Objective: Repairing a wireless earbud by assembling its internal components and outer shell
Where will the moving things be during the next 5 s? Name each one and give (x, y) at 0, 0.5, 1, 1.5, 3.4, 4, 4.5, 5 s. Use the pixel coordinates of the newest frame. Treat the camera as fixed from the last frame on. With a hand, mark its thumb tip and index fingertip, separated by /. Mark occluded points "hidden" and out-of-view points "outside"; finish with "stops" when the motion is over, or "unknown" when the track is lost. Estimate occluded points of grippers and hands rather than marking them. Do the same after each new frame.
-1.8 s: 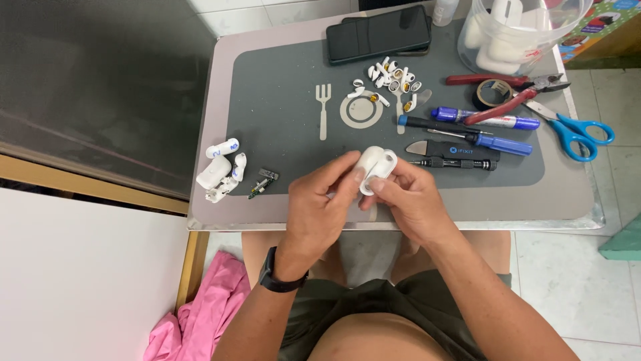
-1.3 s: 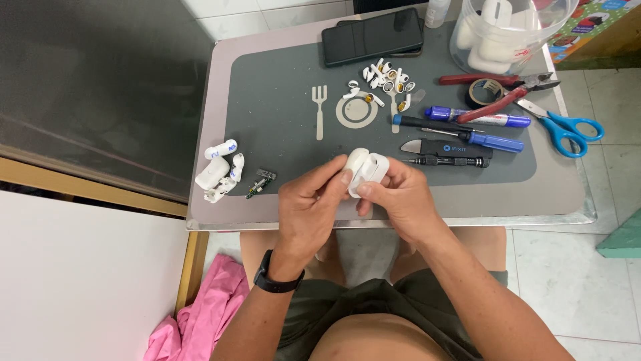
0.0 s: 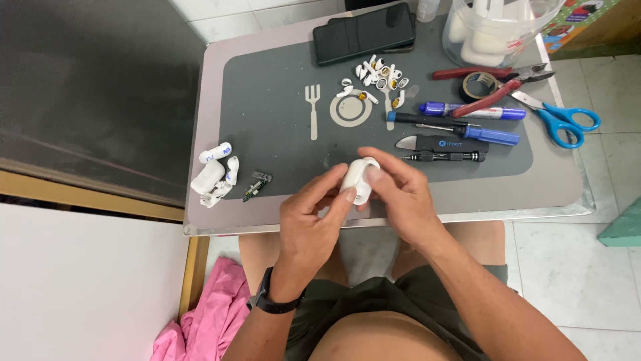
white hollow outer case shell: (207, 178) (207, 178) (207, 178) (207, 178) (207, 178) (214, 173) (202, 163) (351, 167)
left hand: (352, 193)/(342, 166) (354, 191)/(340, 161) (353, 189)/(344, 162) (341, 175)/(336, 153) (332, 183)/(335, 170) (211, 183)/(198, 166) (205, 172)/(193, 150) (345, 177)/(342, 148)
right hand: (368, 171)/(359, 152) (371, 163)/(362, 152) (369, 182)/(369, 159) (381, 169)/(370, 143) (457, 7)/outside (402, 244)/(386, 231) (425, 225)/(388, 213) (359, 183)/(355, 147)

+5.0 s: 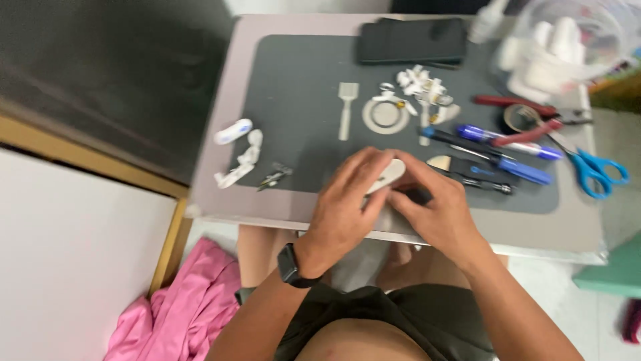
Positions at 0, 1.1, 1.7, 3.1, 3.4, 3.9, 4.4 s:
white hollow outer case shell: (386, 175) hidden (395, 170) hidden (451, 174) stops
white inner earbud tray: (233, 175) (233, 175) (232, 174) (348, 173) (358, 185) (358, 188) (362, 195)
white lid liner with two recesses: (252, 146) (252, 146) (252, 146) (395, 143) (403, 156) stops
left hand: (380, 185)/(387, 155) (391, 170)/(392, 152) (227, 185)/(229, 172) (337, 176)/(346, 166) (353, 196)/(357, 193) (329, 204)/(333, 193) (269, 191)/(259, 174)
right hand: (389, 193)/(393, 155) (405, 185)/(412, 165) (393, 185)/(392, 186) (407, 146)/(402, 142) (378, 190)/(380, 175) (373, 194)/(372, 180) (371, 191)/(377, 187)

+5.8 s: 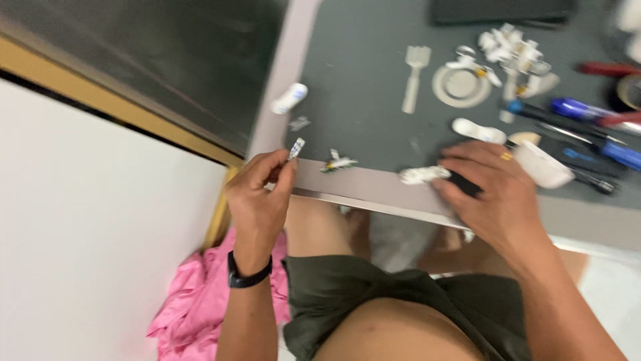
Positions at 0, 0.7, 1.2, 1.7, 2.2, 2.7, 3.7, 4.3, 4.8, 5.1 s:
white inner earbud tray: (425, 174) (436, 176) (437, 174) (438, 173) (438, 172) (431, 172) (428, 172) (426, 173) (429, 174) (432, 174)
small silver battery: (296, 148) (433, 173) (430, 169) (430, 170) (432, 169) (425, 170) (430, 170) (427, 171) (431, 171) (432, 172)
green circuit board: (338, 162) (338, 162) (338, 162) (338, 162) (338, 162) (338, 162) (338, 162) (340, 161) (408, 163) (418, 158)
left hand: (294, 166)/(295, 159) (418, 172)/(404, 184) (421, 169)/(421, 168) (424, 175)/(425, 167) (422, 177)/(414, 178) (426, 179)/(428, 157) unknown

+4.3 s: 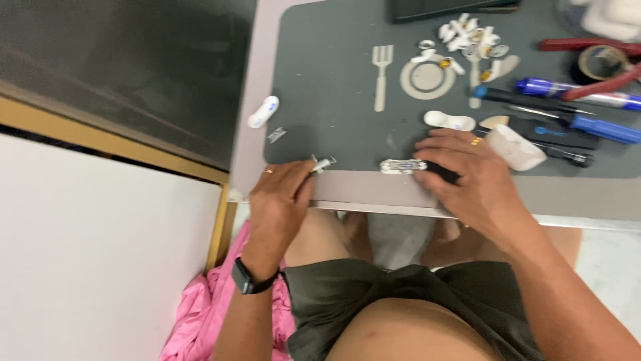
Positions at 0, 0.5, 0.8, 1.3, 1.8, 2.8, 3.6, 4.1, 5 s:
white inner earbud tray: (404, 166) (409, 166) (413, 165) (403, 165) (399, 140) (393, 157) (398, 166) stops
small silver battery: (405, 164) (409, 164) (411, 164) (401, 165) (398, 161) (394, 155) (394, 162) stops
green circuit board: (320, 165) (387, 158) (397, 152) (380, 144) (368, 146) (351, 142) (364, 153) (417, 164) (406, 170)
left hand: (310, 174)/(313, 164) (371, 172)/(372, 151) (378, 166)/(382, 147) (361, 158)/(363, 138) (352, 164)/(351, 151) (340, 160)/(337, 151) (351, 168)/(352, 165) (408, 186)/(411, 183) (397, 171)/(397, 148)
right hand: (415, 169)/(417, 154) (416, 167)/(417, 154) (417, 170)/(422, 162) (410, 183)/(408, 172) (392, 162)/(393, 150) (399, 168)/(395, 149) (403, 174)/(406, 144) (411, 179)/(404, 174) (411, 177)/(416, 162)

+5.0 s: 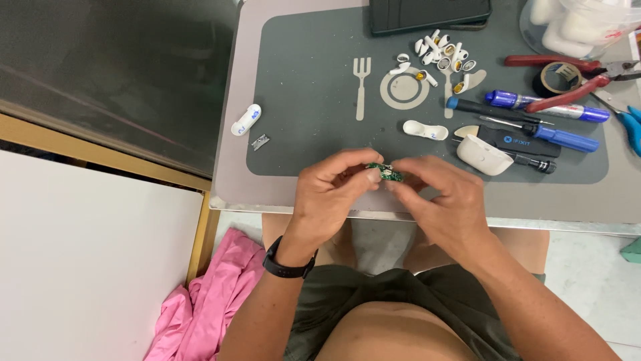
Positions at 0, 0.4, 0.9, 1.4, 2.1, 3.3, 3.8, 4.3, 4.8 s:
small silver battery: (372, 164) (372, 164) (372, 164) (372, 164) (374, 163) (376, 171) stops
green circuit board: (385, 172) (385, 174) (381, 179) (381, 183) (329, 155) (312, 145) (372, 163) (379, 164) (384, 169)
left hand: (375, 173)/(375, 152) (368, 178)/(366, 153) (371, 186)/(370, 163) (366, 190)/(370, 181) (316, 161)/(313, 153) (298, 153)/(299, 147) (356, 173)/(356, 164) (362, 168)/(367, 164) (368, 172)/(374, 167)
right hand: (389, 179)/(394, 165) (392, 180)/(394, 168) (394, 186)/(393, 180) (395, 184)/(394, 177) (385, 170)/(388, 159) (386, 179)/(390, 163) (389, 182)/(393, 176) (389, 180)/(392, 159) (392, 173)/(392, 161)

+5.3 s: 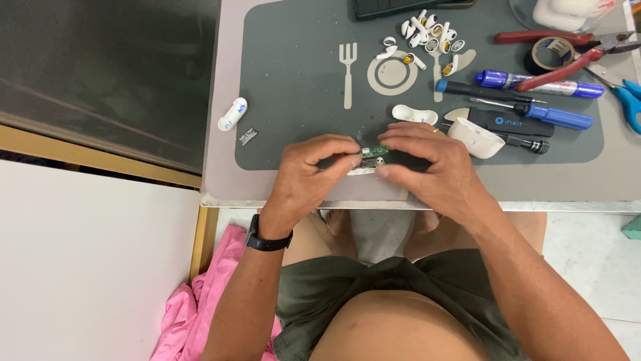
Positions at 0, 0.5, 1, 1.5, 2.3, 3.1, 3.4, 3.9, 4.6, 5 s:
green circuit board: (373, 151) (364, 161) (365, 165) (365, 165) (364, 166) (363, 165) (374, 164) stops
left hand: (358, 158)/(363, 148) (352, 168)/(362, 155) (350, 172)/(361, 162) (356, 172)/(366, 159) (357, 174)/(364, 158) (362, 174)/(366, 155) (367, 169)/(372, 162) (366, 171)/(373, 164) (361, 171)/(372, 163) (357, 171)/(367, 166)
right hand: (376, 169)/(381, 147) (377, 173)/(383, 158) (377, 173)/(381, 160) (378, 173)/(381, 160) (377, 172)/(379, 159) (376, 171)/(380, 160) (377, 172)/(381, 161) (377, 171)/(379, 161) (378, 172)/(380, 153) (519, 154)/(531, 131)

